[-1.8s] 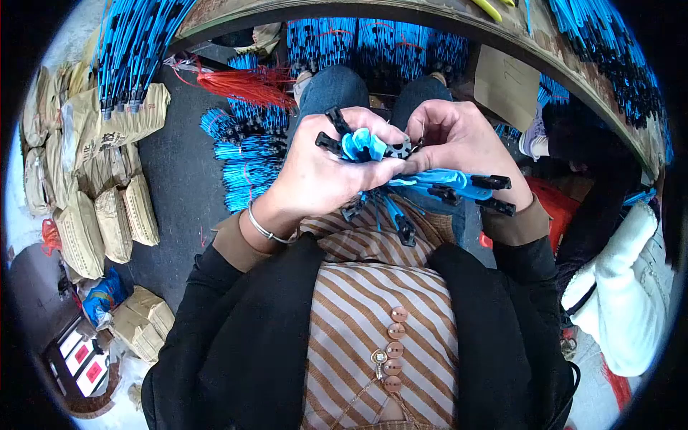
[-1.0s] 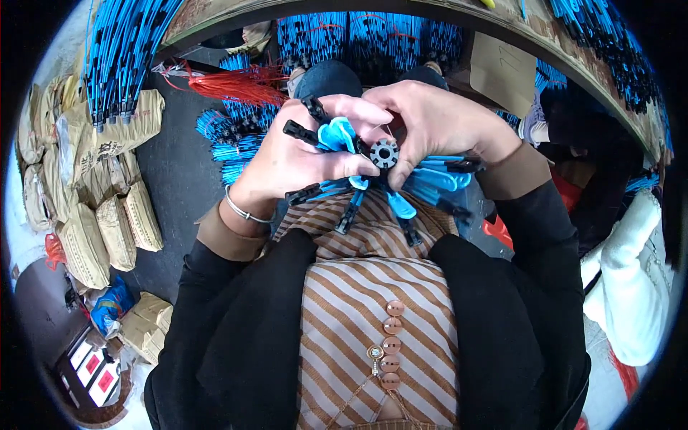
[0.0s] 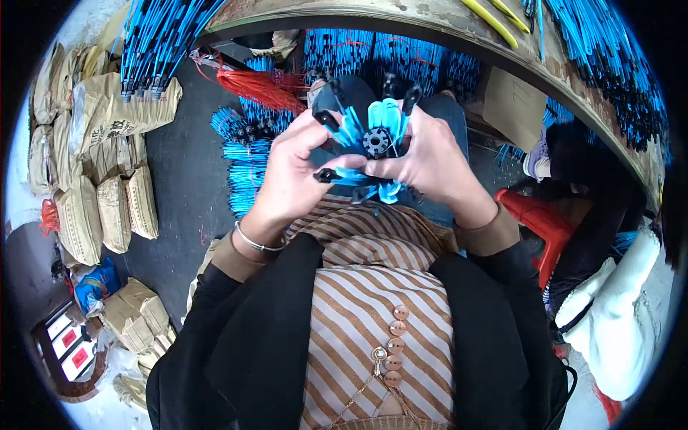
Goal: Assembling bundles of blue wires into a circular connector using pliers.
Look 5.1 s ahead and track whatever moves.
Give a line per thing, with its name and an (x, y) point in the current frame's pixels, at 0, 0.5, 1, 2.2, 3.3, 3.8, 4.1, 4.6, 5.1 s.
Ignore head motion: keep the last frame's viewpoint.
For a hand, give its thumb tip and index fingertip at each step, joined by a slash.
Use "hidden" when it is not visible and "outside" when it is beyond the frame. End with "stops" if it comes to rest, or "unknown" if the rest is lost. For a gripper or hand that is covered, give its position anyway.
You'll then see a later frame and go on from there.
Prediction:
blue rib assembly with circular hub: (376, 143) (371, 144) (378, 147) (384, 136) (400, 145) (415, 155) (420, 155) (423, 156) (414, 147)
yellow-handled pliers: (497, 18) (497, 18) (497, 18) (497, 18) (482, 175) (510, 155) (515, 160) (509, 167) (478, 167)
left hand: (357, 161)/(353, 134) (386, 165)/(379, 136) (385, 168)/(376, 139) (394, 148)/(394, 128) (416, 167)/(416, 145) (430, 179)/(434, 144) (426, 185)/(444, 142) (429, 192)/(449, 148) (438, 177)/(444, 138)
right hand: (379, 167)/(390, 132) (386, 147)/(414, 114) (388, 174)/(380, 147) (499, 19)/outside (482, 180)/(486, 145) (501, 146)/(484, 144) (497, 150)/(489, 151) (493, 161)/(481, 158) (469, 171)/(468, 155)

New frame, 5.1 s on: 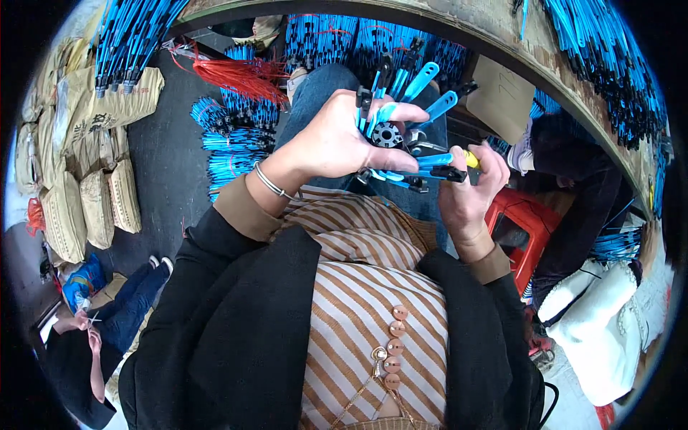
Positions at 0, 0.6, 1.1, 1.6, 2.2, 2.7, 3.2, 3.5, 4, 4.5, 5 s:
blue rib assembly with circular hub: (387, 135) (387, 132) (395, 123) (389, 137) (388, 143) (372, 149) (370, 181) (360, 159) (350, 142) (354, 147) (351, 135)
yellow-handled pliers: (457, 157) (465, 157) (464, 156) (462, 159) (459, 163) (456, 170) (422, 237) (437, 201) (428, 181) (420, 188) (427, 177)
left hand: (412, 167)/(420, 125) (403, 166)/(403, 135) (381, 101)/(352, 71) (374, 161)/(376, 126) (383, 167)/(400, 144) (400, 179)/(399, 149) (380, 221)/(400, 185) (377, 210)/(392, 171) (374, 198)/(387, 159) (374, 185)/(382, 151) (375, 168)/(374, 141)
right hand: (448, 161)/(446, 144) (464, 167)/(457, 138) (465, 172)/(459, 134) (462, 167)/(455, 140) (471, 168)/(457, 142) (480, 186)/(463, 153) (443, 277)/(408, 259) (443, 250)/(441, 197) (437, 229)/(430, 171) (444, 246)/(412, 184) (444, 204)/(433, 174)

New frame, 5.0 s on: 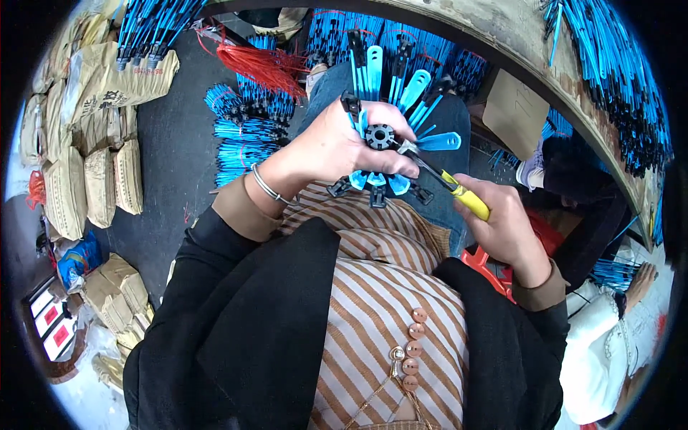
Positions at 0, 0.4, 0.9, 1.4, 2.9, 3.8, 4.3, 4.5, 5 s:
blue rib assembly with circular hub: (380, 137) (387, 130) outside outside stops
yellow-handled pliers: (451, 185) (459, 177) (563, 92) (519, 36) outside stops
right hand: (463, 213)/(456, 183) (485, 204)/(476, 182) (555, 130)/(553, 105) (532, 72)/(546, 43) unknown

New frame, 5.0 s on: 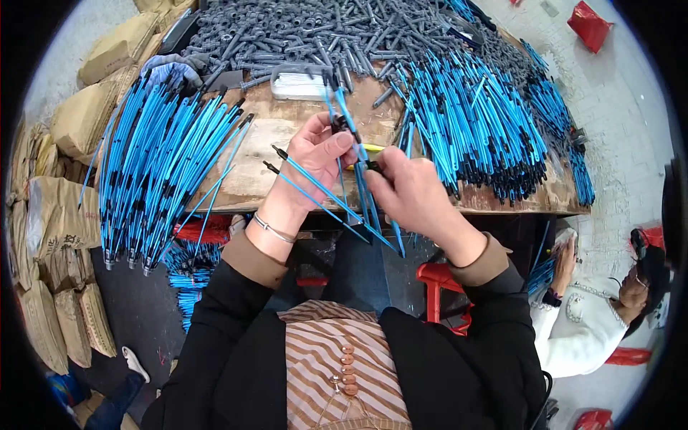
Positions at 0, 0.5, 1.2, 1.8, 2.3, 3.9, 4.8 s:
bunch of blue ribs with black tips: (346, 161) (340, 161) (315, 180) (321, 179) (334, 174) (324, 184) (325, 177)
left hand: (337, 135)/(339, 120) (334, 129)/(336, 112) (307, 144)/(317, 138) (309, 147)/(320, 140) (320, 147)/(332, 132) (309, 143)/(319, 137) (332, 151)/(328, 133)
right hand: (371, 174)/(382, 174) (389, 132)/(394, 137) (394, 116)/(403, 120) (442, 92)/(438, 84) (387, 177)/(380, 159) (392, 114)/(398, 120) (382, 186)/(388, 179)

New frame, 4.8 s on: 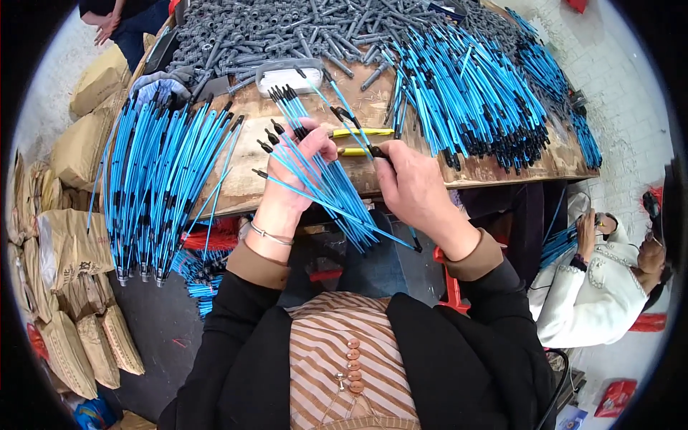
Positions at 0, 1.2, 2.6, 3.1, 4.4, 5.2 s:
bunch of blue ribs with black tips: (320, 167) (308, 172) (304, 168) (307, 165) (318, 178) (319, 175)
left hand: (323, 140)/(317, 123) (297, 148)/(307, 132) (287, 140)/(288, 125) (290, 142)/(298, 126) (295, 154)/(306, 134) (314, 161)/(327, 140)
right hand: (378, 167)/(383, 159) (424, 99)/(431, 100) (398, 76)/(414, 81) (432, 36)/(432, 31) (424, 126)/(434, 118) (365, 190)/(366, 193)

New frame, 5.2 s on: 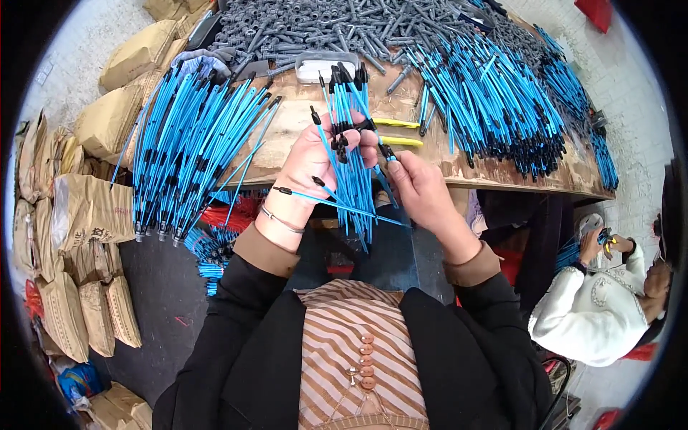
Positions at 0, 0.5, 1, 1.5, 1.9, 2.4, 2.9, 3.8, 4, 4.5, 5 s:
bunch of blue ribs with black tips: (348, 150) (337, 161) (332, 159) (328, 161) (323, 173) (317, 170) (316, 168) (313, 167) (313, 163) stops
thin metal wire: hidden hidden hidden hidden hidden hidden hidden (355, 144) (340, 138) (330, 133) (331, 133)
left hand: (346, 133)/(359, 117) (350, 164)/(352, 148) (337, 176)/(339, 160) (340, 172)/(342, 156) (336, 186)/(340, 172) (331, 180)/(336, 167) (328, 180)/(332, 168) (324, 176)/(328, 161) stops
right hand: (389, 171)/(390, 176) (408, 191)/(404, 181) (320, 273)/(286, 235) (340, 131)/(342, 108) (322, 156)/(321, 146) (333, 59)/(339, 58) (327, 71)/(323, 82) (373, 153)/(367, 148) (364, 150)/(355, 144) (356, 145)/(344, 133) (357, 146)/(345, 133)

